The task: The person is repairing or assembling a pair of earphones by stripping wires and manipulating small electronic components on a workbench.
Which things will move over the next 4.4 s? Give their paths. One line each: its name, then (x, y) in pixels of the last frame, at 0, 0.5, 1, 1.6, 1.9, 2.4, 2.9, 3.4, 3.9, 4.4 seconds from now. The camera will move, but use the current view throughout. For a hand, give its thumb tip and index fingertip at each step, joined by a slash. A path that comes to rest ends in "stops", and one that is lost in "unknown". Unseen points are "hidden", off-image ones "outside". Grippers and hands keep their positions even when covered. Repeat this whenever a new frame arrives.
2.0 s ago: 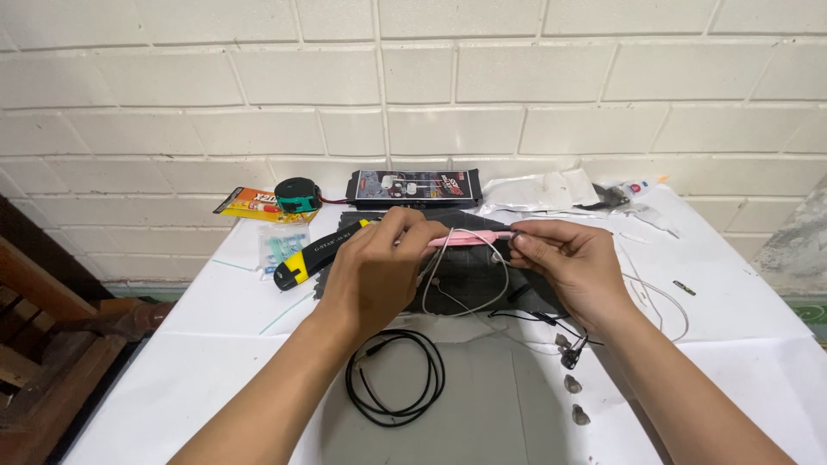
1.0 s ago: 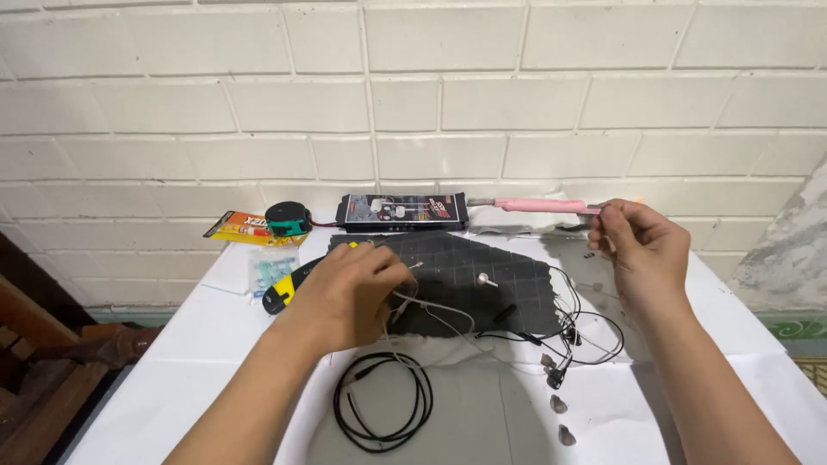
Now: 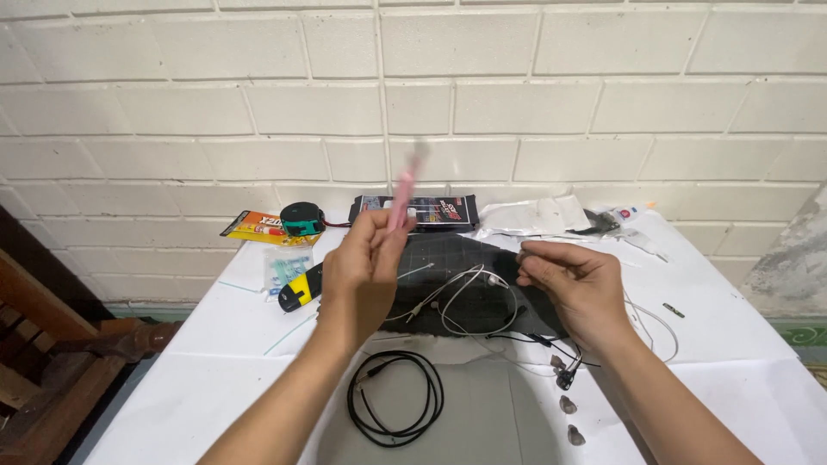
pink pry tool with metal tips: (402, 200) (414, 270) (421, 280) (426, 284) (428, 287) (421, 282) (423, 281) (426, 282) (428, 283) (509, 198)
small dark earphone component: (522, 256) (499, 270) (503, 269) (500, 274) (508, 273) (504, 273) (505, 270) (504, 269) (504, 274) hidden
left hand: (405, 229)/(407, 224) (464, 270)/(453, 256) (459, 277)/(469, 264) (465, 292)/(478, 279) (464, 296)/(478, 279) (458, 285)/(470, 267) (458, 287)/(470, 269) (461, 287)/(474, 268) (467, 287)/(479, 271) (496, 359)/(493, 281)
right hand: (526, 260)/(527, 242) (506, 279)/(507, 262) (507, 279)/(507, 260) (503, 278)/(496, 269) (510, 282)/(509, 262) (509, 276)/(501, 263) (516, 275)/(514, 258) (509, 269)/(503, 262) (504, 280)/(504, 271) (565, 231)/(555, 232)

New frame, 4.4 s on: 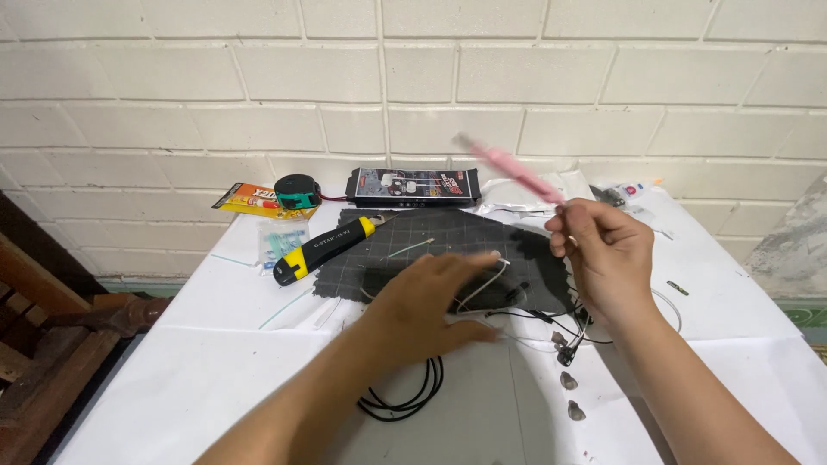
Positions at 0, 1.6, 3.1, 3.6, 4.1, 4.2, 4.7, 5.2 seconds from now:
pink pry tool with metal tips: (514, 171) (554, 136) (422, 282) (423, 278) (426, 277) (430, 269) (458, 243) (459, 251)
white wired earphones: (483, 284) (375, 205) stops
left hand: (498, 335)/(497, 256) (531, 424)/(539, 386) unknown
right hand: (572, 205)/(562, 207) (579, 195)/(568, 204) (486, 275)/(472, 268) (486, 273)/(477, 264) (490, 270)/(483, 261) (496, 264)/(487, 254) (506, 248)/(494, 246) (505, 256)/(509, 233)

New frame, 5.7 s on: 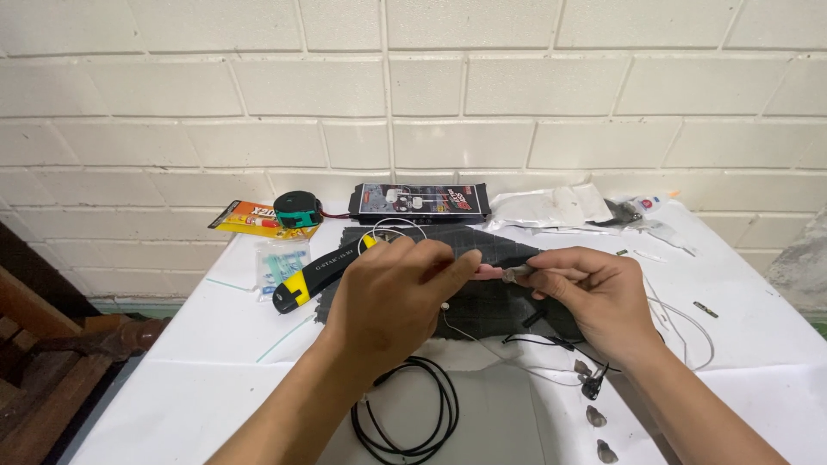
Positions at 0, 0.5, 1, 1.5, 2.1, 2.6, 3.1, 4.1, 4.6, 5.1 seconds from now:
left hand: (455, 272)/(474, 259) (467, 270)/(478, 259) (470, 269)/(476, 259) (474, 272)/(479, 261) (481, 290)/(476, 276) (477, 275)/(473, 267) (474, 270)/(476, 264) (473, 276)/(474, 271) (475, 279)/(472, 276) (475, 288)/(477, 276)
right hand: (531, 277)/(530, 259) (529, 267)/(519, 273) (538, 273)/(517, 266) (532, 270)/(527, 265) (540, 262)/(523, 285) (536, 264)/(527, 255) (533, 269)/(525, 264) (530, 279)/(523, 269) (534, 284)/(522, 279) (530, 280)/(521, 301)

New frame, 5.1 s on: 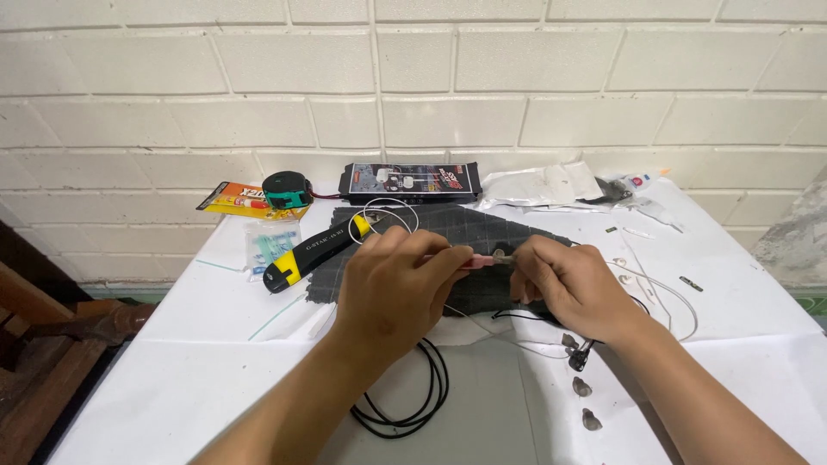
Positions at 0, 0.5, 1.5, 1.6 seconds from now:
left hand: (467, 264)/(469, 253) (468, 269)/(468, 258) (462, 256)/(453, 250) (464, 256)/(454, 250)
right hand: (522, 257)/(513, 278) (520, 268)/(509, 272) (524, 255)/(507, 263) (524, 255)/(509, 257)

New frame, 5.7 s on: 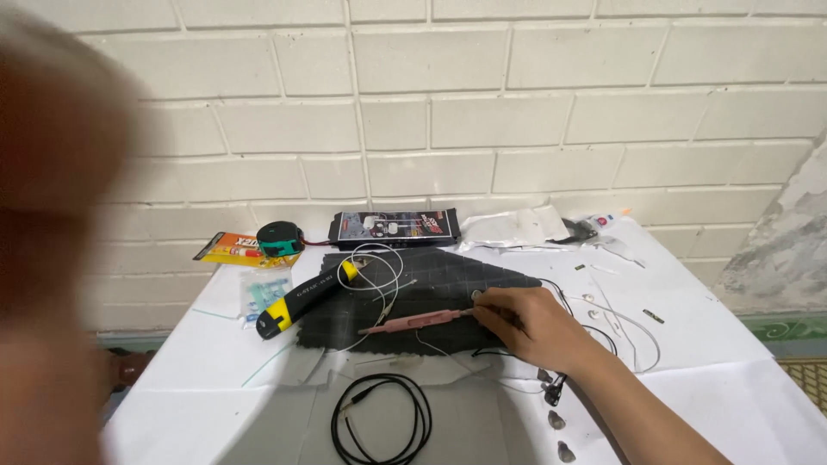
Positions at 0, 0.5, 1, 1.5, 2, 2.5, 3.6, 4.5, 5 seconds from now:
pink pry tool with metal tips: (413, 322) (420, 318) (415, 312) (429, 294) (449, 283) stops
right hand: (480, 308)/(474, 322) (478, 305)/(475, 321) (474, 299)/(483, 315) (492, 283)/(482, 281) (498, 280)/(488, 274) (506, 281)/(491, 268) (502, 288)/(502, 261) (509, 274)/(504, 259) (515, 270)/(507, 266)

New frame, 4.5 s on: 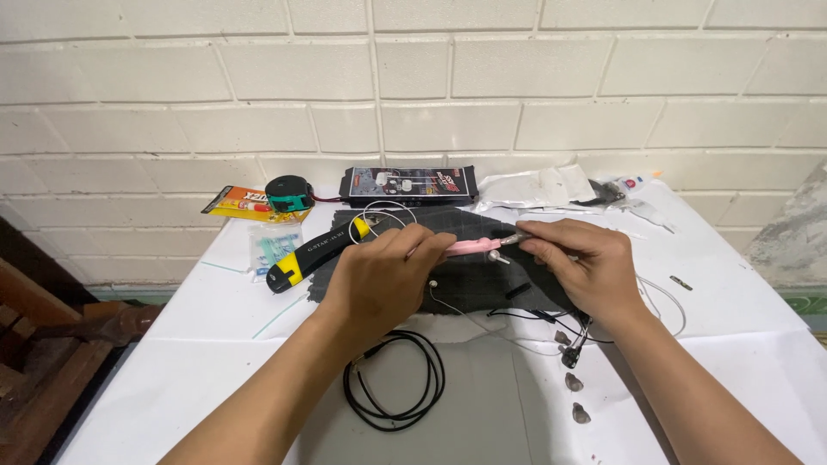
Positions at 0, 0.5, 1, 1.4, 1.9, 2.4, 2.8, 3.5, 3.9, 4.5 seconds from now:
pink pry tool with metal tips: (465, 247) (459, 243) (420, 251) (419, 254) (418, 254) (415, 241) (466, 241) (462, 251) (457, 244) (447, 231)
left hand: (432, 250)/(434, 251) (434, 249)/(441, 241) (372, 266)/(390, 262) (385, 266)/(393, 267) (379, 269)/(391, 265) (400, 244)/(390, 248) (449, 251)/(463, 242) (455, 260)/(473, 251) (442, 258)/(458, 247) (438, 246)/(448, 228)
right hand: (528, 237)/(523, 222) (534, 234)/(525, 229) (687, 186)/(682, 170) (621, 227)/(618, 223) (573, 300)/(562, 285) (572, 281)/(561, 266) (544, 241)/(559, 196) (523, 261)/(532, 241) (568, 202)/(557, 193) (526, 261)/(525, 248)

